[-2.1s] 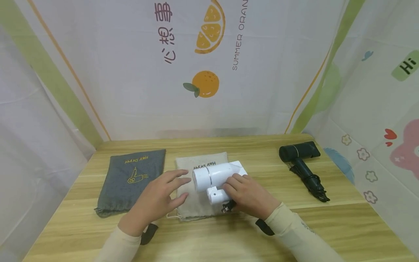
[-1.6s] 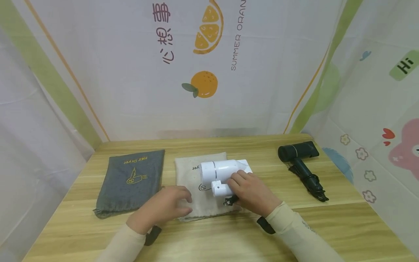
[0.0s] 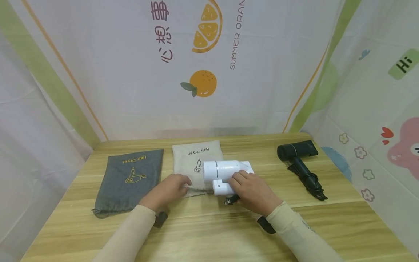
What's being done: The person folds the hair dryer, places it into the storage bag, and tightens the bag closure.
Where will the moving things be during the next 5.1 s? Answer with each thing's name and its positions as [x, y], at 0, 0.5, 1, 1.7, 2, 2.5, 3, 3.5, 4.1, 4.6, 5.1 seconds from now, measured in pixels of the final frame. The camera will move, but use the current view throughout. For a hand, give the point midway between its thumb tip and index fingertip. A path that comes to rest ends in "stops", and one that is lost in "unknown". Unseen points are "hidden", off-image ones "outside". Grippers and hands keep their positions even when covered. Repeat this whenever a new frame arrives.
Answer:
white folding hair dryer: [227, 176] [225, 181] [222, 187] [221, 189] [221, 186] [221, 185] [221, 185] [221, 184] [220, 183] [221, 181] [218, 178]
light gray drawstring bag: [198, 168] [198, 166] [199, 164] [199, 164] [198, 163] [197, 162] [195, 161] stops
left hand: [186, 188] [187, 179] [189, 175] [191, 177] [192, 179] [193, 179] stops
right hand: [230, 194] [230, 200] [226, 205] [224, 208] [222, 204] [217, 204] [219, 206] [219, 206] [212, 202] [208, 197] [207, 191]

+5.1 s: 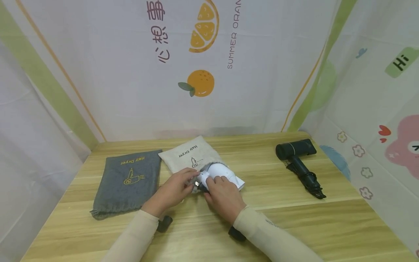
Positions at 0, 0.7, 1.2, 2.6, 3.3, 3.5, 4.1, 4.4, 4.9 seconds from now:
white folding hair dryer: [217, 178] [215, 177] [215, 181] [212, 181] [213, 181] [210, 182] stops
light gray drawstring bag: [192, 160] [190, 160] [190, 160] [189, 161] [191, 160] [195, 160] [200, 158] stops
left hand: [194, 179] [194, 180] [197, 186] [202, 193] [202, 191] [200, 190] [191, 188] stops
right hand: [205, 191] [201, 192] [217, 168] [211, 175] [212, 176] [211, 177] [211, 179] stops

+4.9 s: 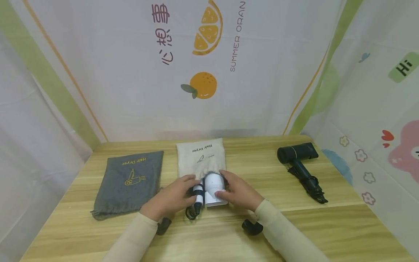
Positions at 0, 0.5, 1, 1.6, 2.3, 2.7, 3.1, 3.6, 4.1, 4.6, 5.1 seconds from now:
left hand: [194, 190] [194, 191] [194, 198] [189, 202] [189, 196] stops

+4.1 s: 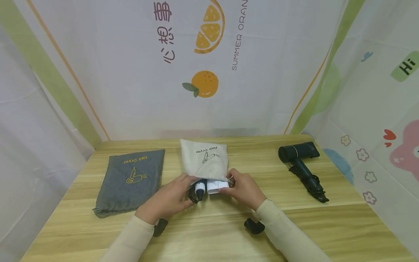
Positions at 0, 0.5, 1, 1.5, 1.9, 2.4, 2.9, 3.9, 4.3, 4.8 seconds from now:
light gray drawstring bag: [205, 160] [205, 161] [206, 162] [207, 164] [208, 164] [209, 166] [208, 167] [208, 170] stops
left hand: [193, 192] [192, 191] [192, 192] [193, 192] [192, 191] [190, 190] [188, 188] [189, 198] [184, 203] [177, 207]
right hand: [220, 187] [221, 186] [222, 186] [223, 185] [222, 184] [223, 185] [223, 184] [230, 193] [231, 199] [233, 196]

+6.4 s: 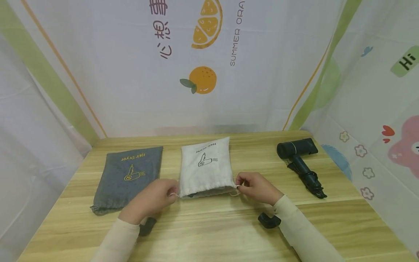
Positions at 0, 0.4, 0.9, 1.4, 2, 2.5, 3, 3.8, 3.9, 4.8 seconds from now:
left hand: [170, 197] [168, 195] [170, 199] [172, 196] [165, 195] [160, 193] [155, 193] [150, 193] [149, 193] [140, 194]
right hand: [236, 188] [237, 188] [236, 189] [237, 189] [245, 189] [249, 187] [250, 187] [252, 187] [253, 187] [259, 184]

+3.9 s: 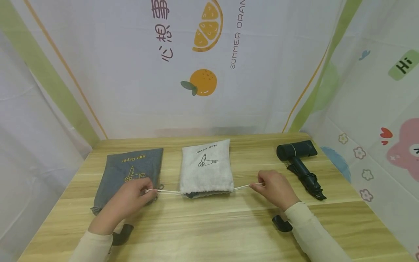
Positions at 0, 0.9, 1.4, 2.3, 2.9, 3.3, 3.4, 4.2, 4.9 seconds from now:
left hand: [150, 194] [141, 195] [138, 196] [143, 197] [186, 198] [191, 194] [191, 194] [187, 194] [186, 193]
right hand: [253, 188] [259, 185] [261, 185] [263, 183] [258, 186] [258, 186] [258, 186] [253, 192] [257, 189]

